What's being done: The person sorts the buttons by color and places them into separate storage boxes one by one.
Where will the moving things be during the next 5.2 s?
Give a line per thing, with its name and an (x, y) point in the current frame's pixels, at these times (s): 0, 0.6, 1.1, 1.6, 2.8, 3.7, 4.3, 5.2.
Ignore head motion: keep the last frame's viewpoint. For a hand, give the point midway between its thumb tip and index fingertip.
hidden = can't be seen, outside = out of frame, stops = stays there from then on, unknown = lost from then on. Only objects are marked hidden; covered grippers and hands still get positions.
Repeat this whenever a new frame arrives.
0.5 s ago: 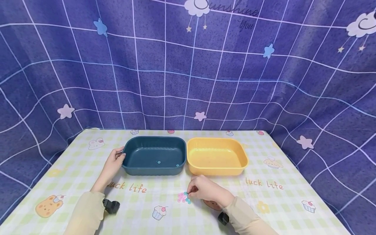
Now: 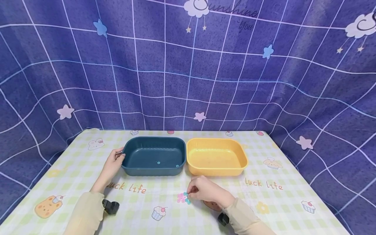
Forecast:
small teal button: (189, 195) (187, 192) (187, 188) (187, 182) (182, 168) (173, 161) (169, 158) (165, 158)
right hand: (184, 195) (184, 193) (186, 188) (184, 182) (178, 168) (169, 161) (166, 158) (162, 157)

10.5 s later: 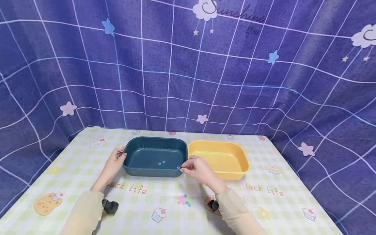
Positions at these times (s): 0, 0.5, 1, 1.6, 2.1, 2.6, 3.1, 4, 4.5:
right hand: (177, 169) (179, 171) (181, 175) (181, 180) (181, 183) (180, 185) (181, 190) (183, 195) (182, 196)

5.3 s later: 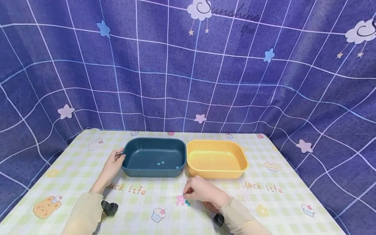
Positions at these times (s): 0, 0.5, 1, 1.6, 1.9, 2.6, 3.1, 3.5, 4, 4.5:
small teal button: (184, 196) (184, 194) (184, 191) (184, 187) (184, 183) (180, 171) (175, 165) (172, 161) (169, 158) (168, 156)
right hand: (180, 197) (180, 194) (181, 191) (182, 186) (181, 183) (176, 172) (171, 166) (168, 162) (166, 159) (164, 157)

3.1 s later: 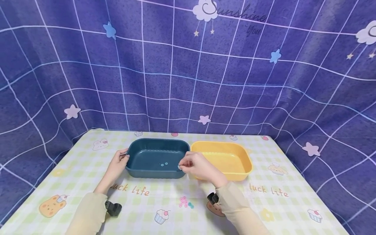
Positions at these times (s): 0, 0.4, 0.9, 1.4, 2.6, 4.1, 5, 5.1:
small teal button: (179, 166) (176, 162) (173, 159) (172, 157) (170, 159) (169, 163) (170, 166) (170, 166)
right hand: (175, 168) (172, 163) (170, 160) (168, 158) (166, 160) (164, 161) (168, 162) (169, 162)

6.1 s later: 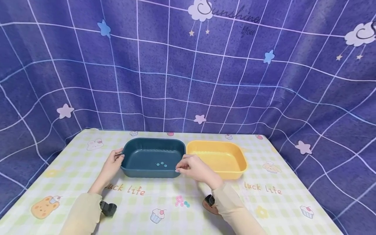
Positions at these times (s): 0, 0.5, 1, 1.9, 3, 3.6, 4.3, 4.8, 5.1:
small teal button: (188, 206) (188, 206) (188, 206) (188, 206) (188, 206) (189, 205) (188, 205) (187, 201) (187, 196)
right hand: (172, 170) (175, 174) (176, 181) (180, 187) (182, 200) (184, 204) (184, 204) (184, 200) (185, 195)

